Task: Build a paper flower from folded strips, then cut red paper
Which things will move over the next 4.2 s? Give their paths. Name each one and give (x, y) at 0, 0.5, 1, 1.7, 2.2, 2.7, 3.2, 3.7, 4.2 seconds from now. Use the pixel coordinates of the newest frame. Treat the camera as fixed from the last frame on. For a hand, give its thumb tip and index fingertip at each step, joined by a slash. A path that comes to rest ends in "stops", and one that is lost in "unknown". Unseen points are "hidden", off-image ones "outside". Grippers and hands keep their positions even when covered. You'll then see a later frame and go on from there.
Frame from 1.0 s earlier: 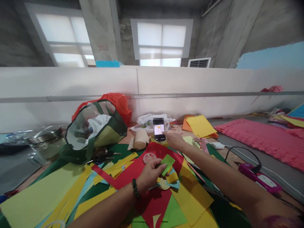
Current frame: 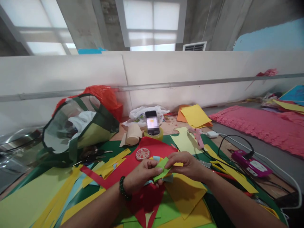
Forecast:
small green paper piece: (162, 169) (163, 169) (165, 170) (162, 164) (163, 163) (164, 162) (164, 163) (163, 170) (161, 166)
left hand: (164, 169)/(165, 175) (166, 168)/(166, 177) (168, 168)/(165, 175) (165, 163)/(165, 162) (164, 163)/(166, 163) (165, 163)/(167, 162) (161, 165)/(164, 158) (167, 165)/(166, 176) (169, 168)/(168, 165)
right hand: (166, 170)/(165, 171) (165, 166)/(166, 168) (166, 167)/(169, 163) (165, 163)/(168, 164) (168, 160)/(167, 160) (168, 160)/(167, 159) (170, 160)/(167, 157) (168, 169)/(164, 173) (165, 164)/(167, 163)

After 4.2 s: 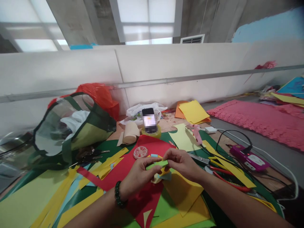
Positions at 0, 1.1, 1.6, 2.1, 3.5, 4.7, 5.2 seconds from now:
left hand: (166, 167)/(165, 164) (161, 171)/(166, 161) (166, 165)/(161, 179) (166, 163)/(160, 177) (161, 162)/(158, 171) (162, 168)/(166, 164) (160, 165)/(165, 159)

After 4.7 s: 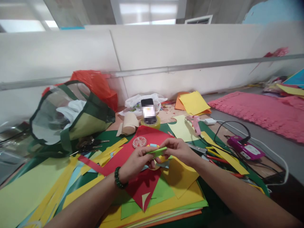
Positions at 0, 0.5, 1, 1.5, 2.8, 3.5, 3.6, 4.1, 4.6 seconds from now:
small green paper piece: (159, 151) (158, 150) (155, 158) (158, 156) stops
left hand: (160, 156)/(164, 153) (158, 154)/(163, 149) (158, 149)/(162, 161) (161, 153)/(154, 169) (164, 157)/(156, 166) (166, 159)/(159, 167) (165, 158)/(158, 167) (165, 158)/(158, 167) (166, 159)/(160, 166)
right hand: (160, 153)/(160, 150) (163, 149)/(163, 147) (160, 154)/(161, 154) (158, 154)/(161, 151) (156, 156)/(158, 151) (158, 157)/(161, 156) (160, 153)/(162, 154) (218, 152)/(210, 150) (229, 159)/(218, 156)

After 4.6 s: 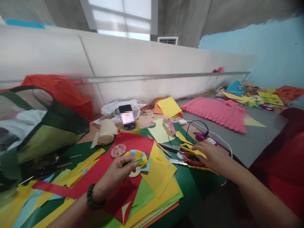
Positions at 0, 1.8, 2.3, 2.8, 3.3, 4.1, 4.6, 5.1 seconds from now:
scissors with red and yellow handles: (186, 151) (196, 161) (183, 173) (181, 176) (179, 176) stops
left hand: (144, 162)/(139, 171) (142, 165)/(140, 172) (141, 169)/(141, 175) (142, 169)/(142, 175) stops
right hand: (196, 152)/(189, 151) (196, 173)/(183, 152) (186, 208)/(167, 169) (181, 208)/(163, 175) (176, 206)/(162, 176) (177, 203)/(165, 174) (179, 207)/(163, 174) (179, 208)/(163, 174)

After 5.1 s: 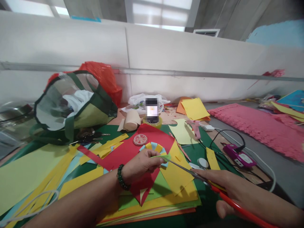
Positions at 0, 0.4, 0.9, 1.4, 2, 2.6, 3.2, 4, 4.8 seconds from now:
small green paper piece: (164, 158) (165, 158) (164, 158) (164, 159) (163, 158) (163, 159) (164, 160) (156, 149) (158, 161)
scissors with red and yellow handles: (209, 182) (209, 182) (208, 182) (208, 182) (206, 182) (207, 184) (208, 185) (207, 159) (223, 169)
left hand: (169, 162)/(159, 165) (169, 162)/(164, 166) (169, 161)/(164, 166) (169, 162)/(163, 166) (169, 161)/(162, 166) (169, 163)/(163, 168) (170, 163)/(163, 169) (163, 157)/(156, 155) (166, 162)/(167, 173)
right hand: (209, 213)/(186, 174) (209, 216)/(183, 176) (211, 215)/(184, 174) (206, 207)/(187, 173) (201, 206)/(183, 175) (202, 204)/(184, 179) (204, 211)/(185, 182) (205, 159)/(202, 151) (162, 157)/(160, 140)

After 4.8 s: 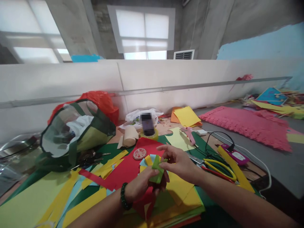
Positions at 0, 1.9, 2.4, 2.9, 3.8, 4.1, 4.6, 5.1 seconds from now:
small green paper piece: (156, 170) (151, 157) (152, 159) (153, 160) (152, 161) (152, 161) (151, 158) (159, 166)
scissors with red and yellow handles: (210, 167) (223, 158) (211, 167) (192, 182) (192, 184) (191, 183) (194, 171) (172, 158)
left hand: (163, 169)/(166, 181) (156, 153)/(154, 156) (157, 155)/(158, 157) (158, 157)/(160, 160) (159, 157)/(161, 160) (159, 158)/(161, 161) (157, 155)/(153, 158) (163, 164)/(158, 164)
right hand: (159, 165)/(156, 151) (219, 165)/(212, 152) unknown

